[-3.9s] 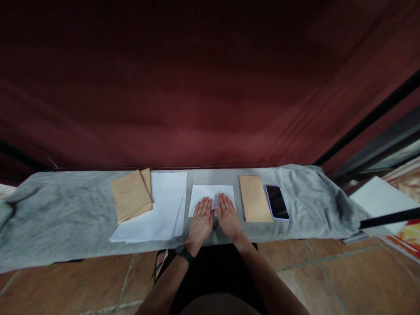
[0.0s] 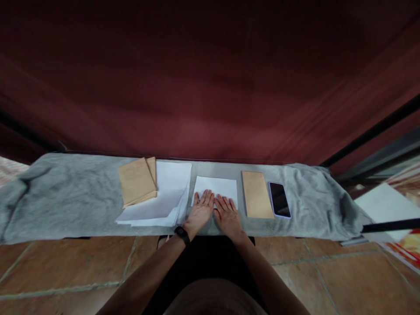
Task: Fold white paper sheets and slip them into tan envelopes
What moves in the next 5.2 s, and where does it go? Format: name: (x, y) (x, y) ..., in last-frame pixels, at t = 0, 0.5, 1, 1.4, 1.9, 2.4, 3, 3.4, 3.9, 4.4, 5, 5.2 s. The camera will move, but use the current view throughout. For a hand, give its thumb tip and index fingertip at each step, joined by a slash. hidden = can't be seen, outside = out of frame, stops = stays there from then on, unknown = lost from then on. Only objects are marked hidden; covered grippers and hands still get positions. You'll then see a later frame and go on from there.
folded white paper sheet: (216, 192) (216, 192) (216, 192) (225, 176) (219, 197) stops
left hand: (209, 206)/(215, 196) (208, 203)/(207, 190) unknown
right hand: (216, 211)/(214, 200) (216, 214)/(214, 203) (216, 214)/(214, 202) (225, 195)/(221, 189) (223, 209)/(214, 215) (217, 211)/(215, 200) (218, 213)/(216, 200) (222, 212)/(226, 199) (225, 213)/(230, 201) (226, 215)/(231, 202) (213, 205)/(213, 194) (214, 203)/(214, 193)

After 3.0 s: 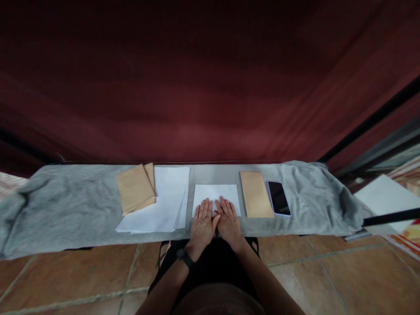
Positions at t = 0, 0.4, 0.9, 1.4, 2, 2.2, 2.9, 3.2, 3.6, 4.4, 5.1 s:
left hand: (216, 217)/(212, 203) (212, 216)/(203, 203) (207, 216)/(197, 204) (215, 218)/(214, 203) (212, 210)/(215, 198) (212, 208)/(215, 196) (209, 204)/(205, 192) (207, 204)/(202, 192) (204, 205)/(198, 193) (213, 201)/(215, 190) (213, 196)/(212, 186)
right hand: (218, 215)/(215, 202) (222, 213)/(225, 200) (225, 214)/(229, 202) (225, 216)/(230, 203) (212, 207)/(212, 197) (213, 205)/(213, 195) (218, 201)/(219, 191) (222, 202)/(227, 192) (224, 207)/(230, 195) (215, 198)/(216, 190) (217, 194)/(219, 186)

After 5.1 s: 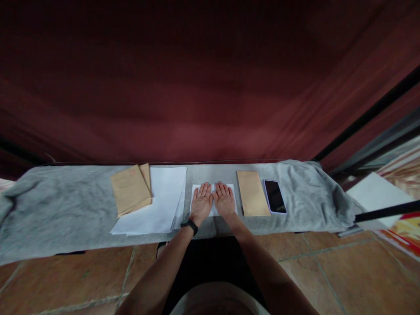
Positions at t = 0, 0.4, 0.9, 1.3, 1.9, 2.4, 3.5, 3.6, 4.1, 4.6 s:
left hand: (210, 196)/(210, 186) (207, 195)/(203, 185) (206, 195)/(199, 186) (208, 197)/(202, 187) (210, 203)/(212, 192) (214, 202)/(213, 191) (214, 202)/(213, 191) (215, 202)/(213, 191) (223, 203)/(224, 197) (224, 199)/(226, 192)
right hand: (215, 194)/(216, 186) (219, 196)/(223, 186) (222, 202)/(229, 191) (223, 205)/(230, 193) (212, 201)/(213, 192) (219, 195)/(221, 186) (225, 200)/(228, 189) (225, 201)/(226, 191) (222, 215)/(217, 205) (224, 215)/(218, 208)

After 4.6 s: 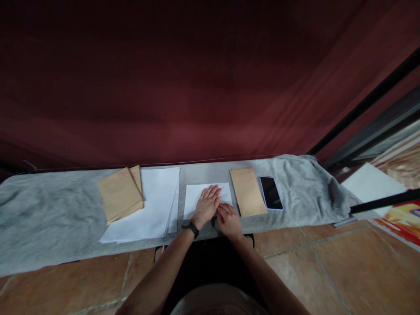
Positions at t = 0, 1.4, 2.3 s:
left hand: (219, 198)/(221, 191) (205, 203)/(198, 192) (204, 204)/(200, 192)
right hand: (220, 214)/(214, 208) (218, 211)/(212, 205) (210, 194)/(210, 185)

